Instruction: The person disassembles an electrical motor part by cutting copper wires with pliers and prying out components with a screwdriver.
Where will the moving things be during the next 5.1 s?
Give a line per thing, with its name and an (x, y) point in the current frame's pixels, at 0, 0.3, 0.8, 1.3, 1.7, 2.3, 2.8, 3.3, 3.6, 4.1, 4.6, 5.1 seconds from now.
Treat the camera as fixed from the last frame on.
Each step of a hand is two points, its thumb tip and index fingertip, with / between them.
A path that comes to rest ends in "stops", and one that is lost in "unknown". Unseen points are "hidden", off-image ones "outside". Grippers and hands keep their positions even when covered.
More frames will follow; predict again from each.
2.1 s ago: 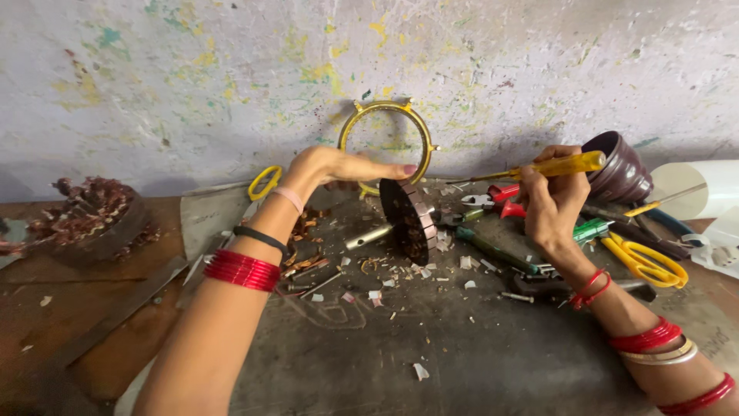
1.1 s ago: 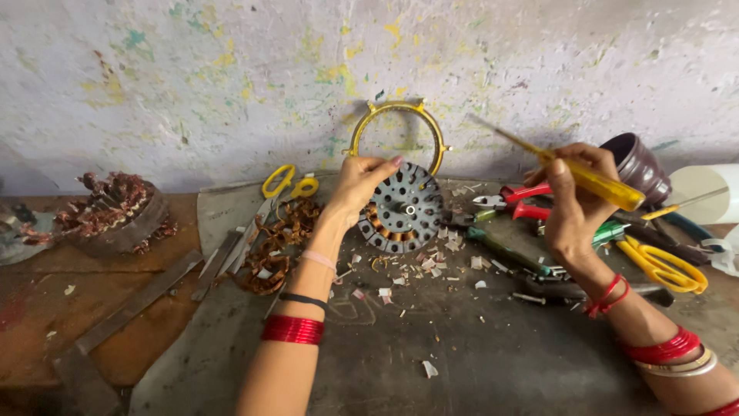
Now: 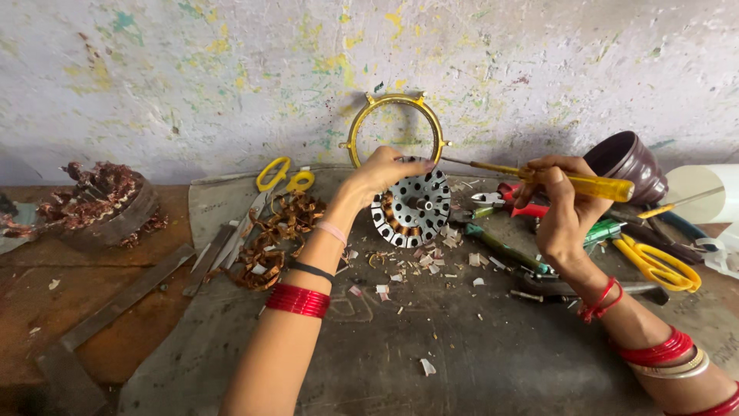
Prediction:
round slotted motor stator with shaft: (411, 205) (418, 195) (409, 207) (385, 180) (377, 176) (378, 176) (377, 174) (377, 172) (379, 172) (385, 169) (370, 167) (383, 164)
yellow-handled screwdriver: (538, 176) (543, 170) (541, 175) (509, 227) (471, 257) (453, 260) (439, 257) (434, 256) (432, 251) (434, 246) (422, 235) (448, 225)
left hand: (431, 170)/(421, 174) (400, 163)/(406, 176) (421, 178)/(399, 173) (364, 147)/(365, 157) (348, 144)/(350, 147) (349, 145)/(350, 147) (355, 145)/(355, 148) (359, 148)/(356, 152) (364, 149)/(358, 156) (373, 158)/(370, 161) (353, 147)/(353, 164) (373, 153)/(360, 160)
right hand: (557, 168)/(539, 164) (564, 166)/(545, 159) (537, 173)/(541, 167) (500, 219)/(498, 209) (472, 255)/(463, 250) (454, 260)/(448, 253) (435, 259)/(426, 244) (430, 263)/(416, 243) (425, 254)/(413, 237) (417, 251)/(410, 225) (399, 237)/(412, 242) (429, 215)/(435, 230)

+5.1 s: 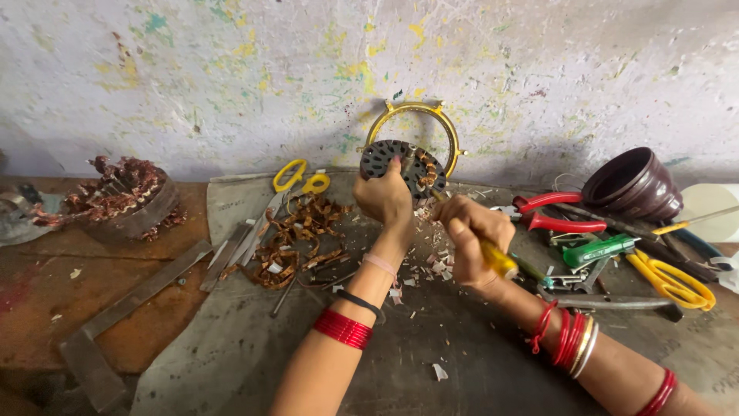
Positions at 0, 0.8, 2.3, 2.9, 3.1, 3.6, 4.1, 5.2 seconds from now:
round slotted motor stator with shaft: (404, 169) (397, 170) (409, 180) (405, 178) (396, 172) (395, 176) (393, 176) (384, 173)
yellow-handled screwdriver: (473, 232) (475, 170) (510, 101) (439, 184) (441, 191) (479, 166) (438, 229) (519, 180)
left hand: (395, 158)/(382, 165) (387, 163)/(384, 164) (399, 168)/(391, 168) (387, 158)/(390, 164) (375, 157)/(373, 162) (370, 157)/(368, 161) (368, 159)/(366, 163) (353, 162)/(359, 165)
right hand: (455, 222)/(460, 237) (464, 148)/(474, 177) (505, 65)/(527, 82) (420, 204)/(430, 175) (425, 209)/(426, 182) (462, 183)/(446, 168) (418, 244)/(410, 225) (517, 162)/(514, 175)

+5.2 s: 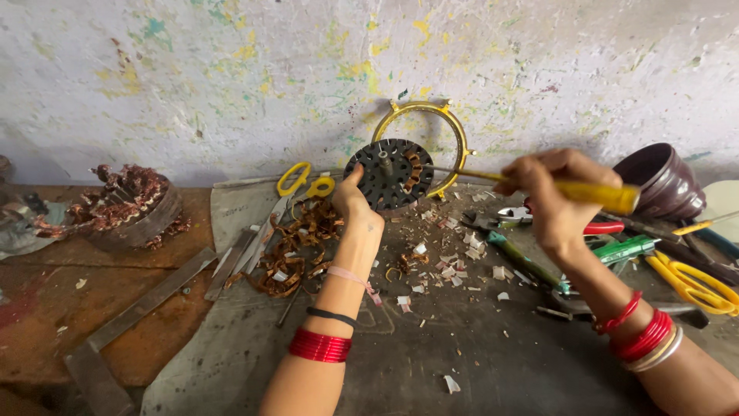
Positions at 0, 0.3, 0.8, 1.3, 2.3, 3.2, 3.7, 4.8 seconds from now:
round slotted motor stator with shaft: (389, 174) (385, 177) (391, 183) (401, 182) (402, 182) (417, 183) (412, 185) (447, 208)
yellow-handled screwdriver: (531, 183) (485, 232) (457, 252) (477, 241) (448, 256) (470, 257) (485, 266) (551, 171)
left hand: (357, 164)/(363, 167) (355, 167)/(360, 167) (370, 161)/(367, 167) (385, 167)/(380, 172) (377, 166)/(373, 171) (400, 175)/(392, 171) (390, 173)/(387, 173) (440, 175)/(418, 170)
right hand: (528, 163)/(526, 177) (481, 210)/(488, 223) (443, 246)/(455, 243) (463, 223)/(475, 233) (433, 253)/(436, 247) (448, 239)/(458, 237) (472, 248)/(474, 250) (546, 147)/(546, 164)

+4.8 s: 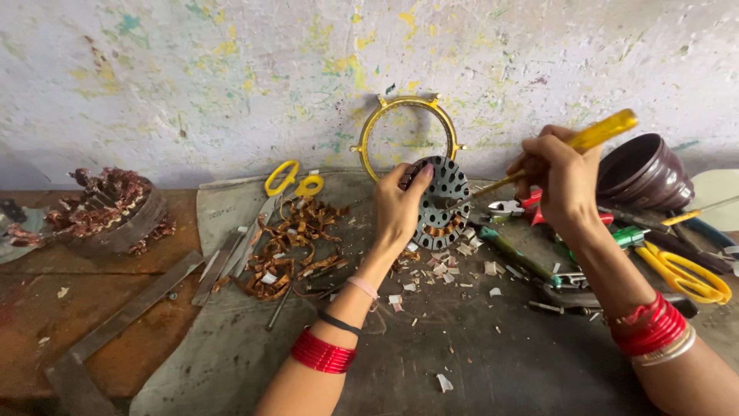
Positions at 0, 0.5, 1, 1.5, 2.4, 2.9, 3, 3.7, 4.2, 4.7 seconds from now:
yellow-handled screwdriver: (539, 164) (486, 151) (438, 167) (433, 171) (463, 168) (472, 151) (495, 131) (501, 261) stops
left hand: (428, 170)/(406, 166) (422, 160)/(413, 194) (404, 163)/(397, 198) (421, 166)/(425, 166) (426, 161)/(429, 182) (420, 165)/(419, 197) (420, 162)/(412, 199) (414, 160)/(409, 196) (417, 165)/(423, 188) (464, 187)/(447, 194)
right hand: (534, 140)/(534, 158) (462, 124)/(470, 141) (427, 120)/(429, 132) (440, 80)/(443, 110) (483, 80)/(481, 112) (496, 49)/(498, 84) (520, 38)/(520, 72) (429, 253)/(444, 228) (441, 225)/(443, 222) (472, 193)/(455, 210)

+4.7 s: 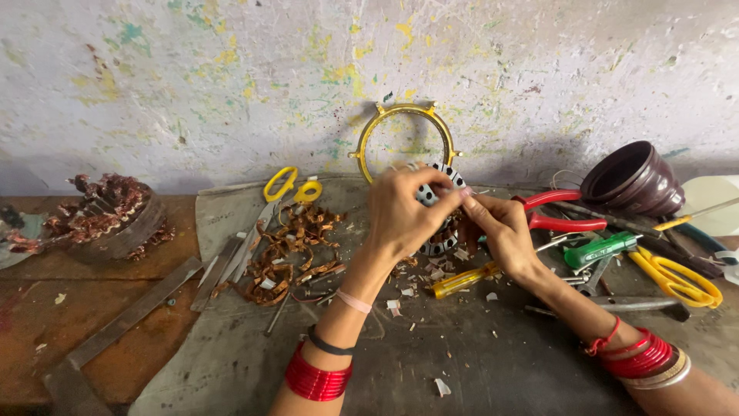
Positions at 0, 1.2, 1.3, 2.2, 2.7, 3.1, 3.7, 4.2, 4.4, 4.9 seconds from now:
left hand: (462, 194)/(445, 201) (367, 210)/(362, 213) (379, 199)/(372, 201) (426, 211)/(418, 207) (420, 209)/(417, 209) (418, 209)/(416, 211) (416, 207)/(417, 208) (419, 212)/(412, 210) (419, 216)/(413, 203) (423, 233)/(423, 215)
right hand: (470, 200)/(453, 217) (435, 249)/(431, 223) (434, 251)/(431, 225) (437, 244)/(431, 227) (441, 235)/(430, 221) (454, 246)/(427, 236) (448, 249)/(421, 237) (457, 243)/(439, 234) (466, 235)/(444, 222) (479, 221)/(454, 212)

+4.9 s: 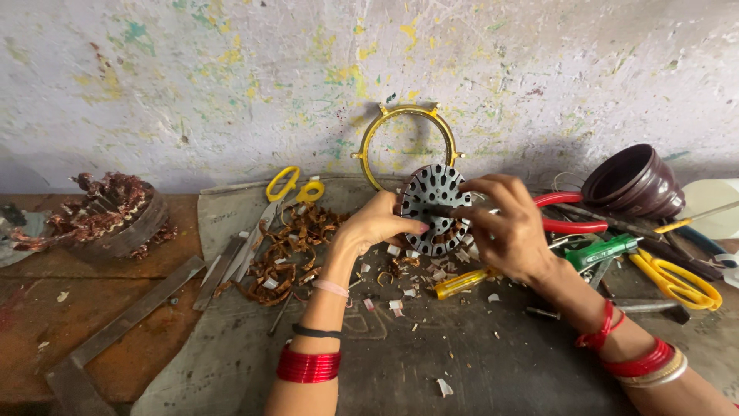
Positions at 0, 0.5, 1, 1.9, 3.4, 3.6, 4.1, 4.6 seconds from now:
yellow-handled screwdriver: (500, 266) (500, 266) (489, 252) (505, 224) (516, 190) (508, 192) (523, 207) (517, 207)
left hand: (425, 231)/(425, 213) (433, 223)/(427, 208) (424, 187)/(419, 194) (417, 172)/(419, 182) (408, 176)/(409, 195) stops
right hand: (481, 219)/(457, 210) (475, 230)/(460, 222) (473, 271)/(461, 251) (478, 222)/(492, 204) (508, 178)/(495, 191) (500, 178)/(492, 191) (480, 205)/(484, 206) (477, 211)/(483, 211)

